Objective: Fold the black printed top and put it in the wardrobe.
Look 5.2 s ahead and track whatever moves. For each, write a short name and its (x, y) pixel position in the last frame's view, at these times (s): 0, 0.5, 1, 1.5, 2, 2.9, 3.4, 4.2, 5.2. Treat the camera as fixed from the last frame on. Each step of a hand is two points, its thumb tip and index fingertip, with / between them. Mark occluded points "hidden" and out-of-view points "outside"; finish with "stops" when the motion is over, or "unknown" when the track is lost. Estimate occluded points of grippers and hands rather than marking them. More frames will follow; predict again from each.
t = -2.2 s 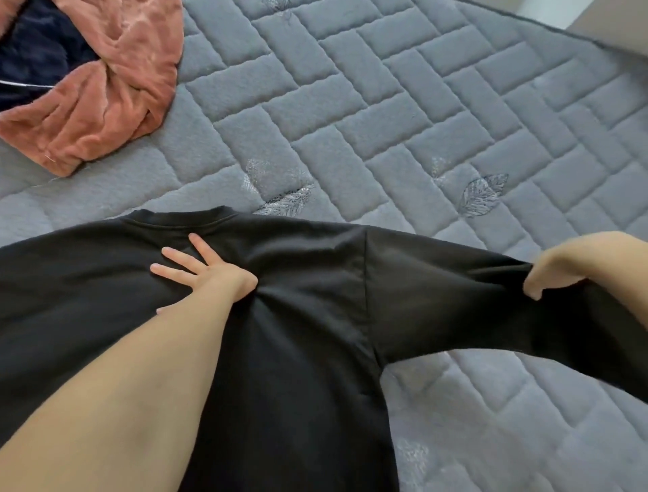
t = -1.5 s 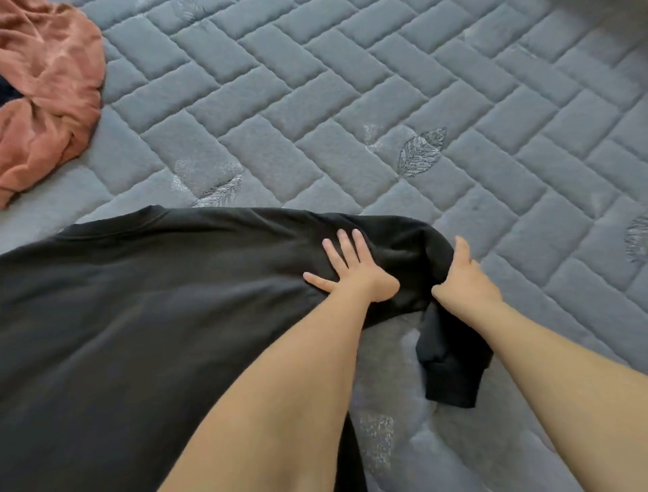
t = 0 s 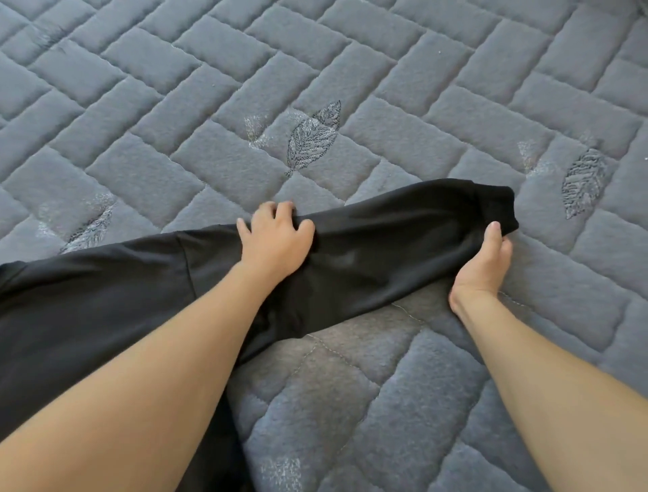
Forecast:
black top with teddy bear print: (91, 345) (113, 345) (159, 313) (88, 350) (88, 350) (88, 350) outside (66, 432) (124, 470)
left hand: (303, 222)/(291, 209) (352, 237)/(330, 204) (349, 238)/(327, 204) (350, 240)/(326, 200) (268, 275)/(247, 234) (11, 366)/outside outside outside outside
right hand: (494, 221)/(483, 219) (479, 229)/(482, 221) (470, 184)/(472, 190) (399, 230)/(414, 196) (389, 229)/(408, 191) (51, 326)/(75, 271) (31, 259)/(49, 228) (30, 277)/(44, 256) (48, 352)/(72, 304)

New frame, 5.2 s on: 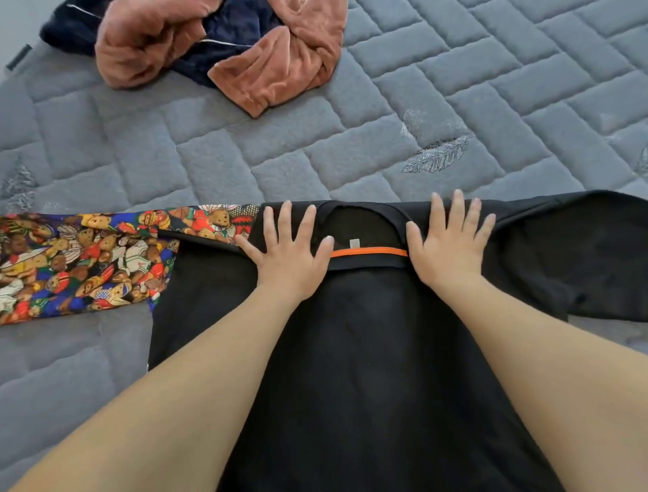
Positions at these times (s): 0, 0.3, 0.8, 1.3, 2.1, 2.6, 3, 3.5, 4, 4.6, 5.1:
black top with teddy bear print: (359, 350) (353, 352) (353, 352) (353, 352) (353, 352) (280, 340) (284, 349) (376, 358) (381, 358) (334, 354) (326, 359)
left hand: (326, 236)/(311, 206) (318, 237)/(311, 201) (314, 239)/(311, 203) (315, 238)/(308, 200) (125, 236)/(113, 209) outside outside (321, 260)/(328, 234) (378, 284)/(377, 241) (258, 234)/(240, 201) (237, 205)/(237, 199)
right hand: (413, 227)/(439, 199) (407, 238)/(437, 212) (434, 218)/(460, 197) (444, 218)/(488, 204) (189, 253)/(205, 215) (100, 258)/(103, 220) (144, 203)/(133, 201) (467, 189)/(421, 210) (480, 234)/(494, 219) (340, 242)/(355, 208) (347, 245)/(360, 212)

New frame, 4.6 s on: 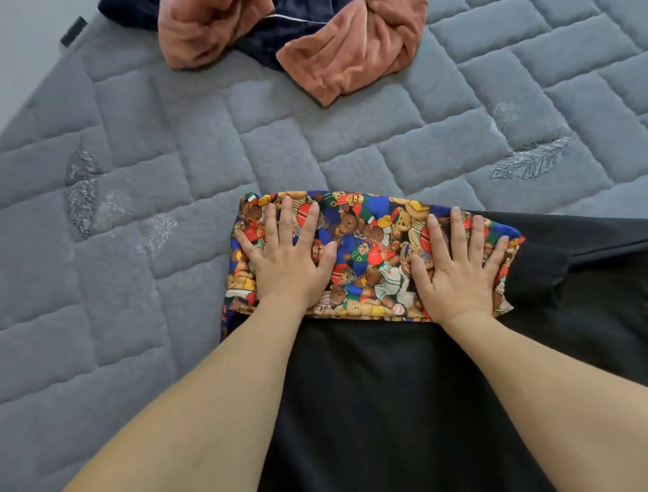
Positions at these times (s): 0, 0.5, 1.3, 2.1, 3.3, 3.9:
black top with teddy bear print: (405, 375) (398, 381) (459, 395) (565, 342) (430, 373) (406, 368)
left hand: (329, 240)/(310, 203) (306, 206)/(304, 199) (477, 267)/(455, 225) outside (438, 243)/(411, 251) (236, 263)/(214, 249)
right hand: (416, 254)/(434, 217) (423, 257)/(438, 221) (570, 281)/(592, 247) outside (504, 311)/(507, 274) (465, 251)/(502, 222)

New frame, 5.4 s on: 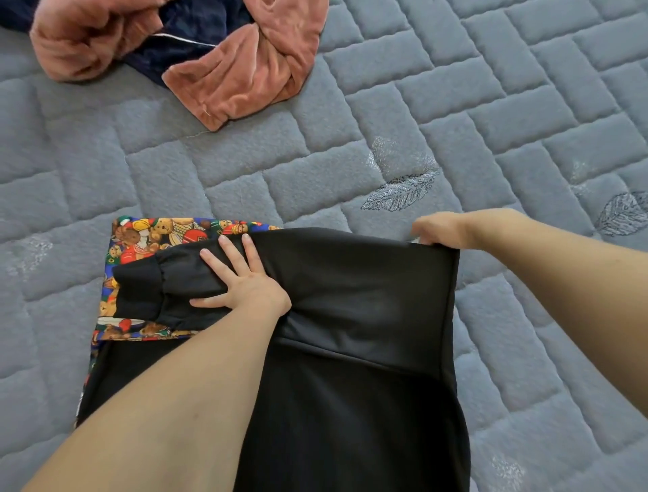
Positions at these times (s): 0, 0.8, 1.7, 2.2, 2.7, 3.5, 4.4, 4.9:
black top with teddy bear print: (289, 375) (284, 371) (301, 371) (301, 371) (301, 371) (297, 351) (310, 322) (316, 316)
left hand: (283, 310)/(230, 239) (277, 307)/(233, 237) (278, 303)/(236, 237) (234, 309)/(213, 263) (186, 473)/(147, 436) outside (171, 304)/(155, 307) (199, 214)/(195, 208)
right hand: (415, 238)/(425, 251) (418, 232)/(445, 230) (373, 280)/(387, 245) (330, 351)/(352, 314) outside/(350, 449) outside (438, 366)/(438, 345) (432, 236)/(439, 225)

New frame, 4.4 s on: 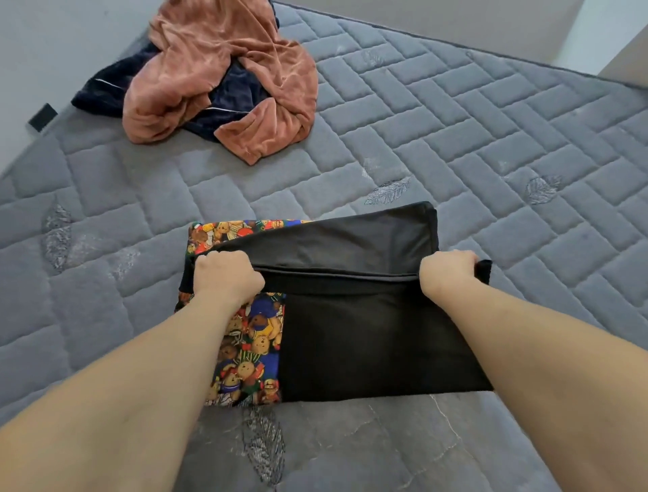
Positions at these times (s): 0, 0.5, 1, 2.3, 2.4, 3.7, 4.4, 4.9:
black top with teddy bear print: (334, 309) (335, 311) (329, 334) (340, 305) (338, 303) (328, 336) (324, 360) (342, 365)
left hand: (251, 268)/(240, 273) (253, 218)/(247, 216) (254, 225)/(242, 213) (211, 311)/(213, 310) (194, 311)/(197, 312) (513, 434)/(476, 427) (284, 360)/(276, 356) (247, 352)/(243, 358)
right hand: (440, 279)/(437, 272) (418, 211)/(420, 206) (391, 218)/(400, 208) (212, 246)/(219, 238) (204, 246)/(211, 241) (471, 319)/(460, 314) (319, 273)/(314, 262) (267, 284)/(259, 272)

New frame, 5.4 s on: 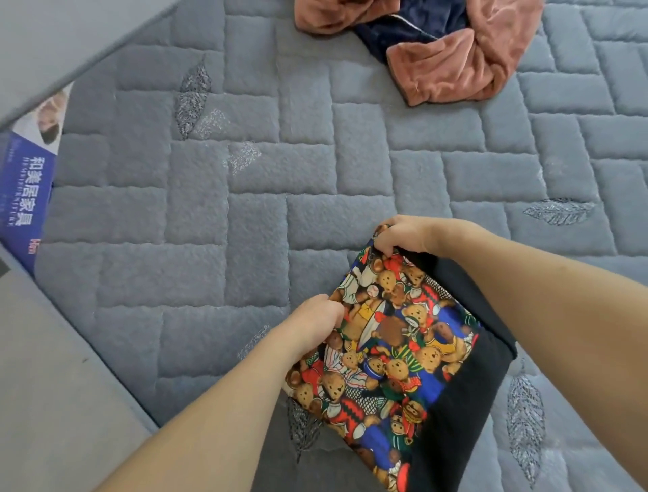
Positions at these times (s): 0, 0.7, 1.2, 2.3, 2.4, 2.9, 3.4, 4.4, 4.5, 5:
black top with teddy bear print: (395, 360) (389, 320) (380, 320) (373, 328) (375, 329) (376, 331) (379, 351) hidden hidden hidden
left hand: (343, 321)/(342, 323) (332, 217)/(314, 220) (289, 269)/(288, 285) (349, 239)/(317, 223) (350, 239)/(317, 224) (353, 239)/(321, 225) (355, 277)/(342, 278) unknown
right hand: (384, 257)/(384, 259) (435, 230)/(451, 192) (394, 266)/(402, 233) (406, 232)/(416, 237) (405, 231)/(415, 239) (407, 230)/(424, 223) (412, 266)/(422, 269) unknown

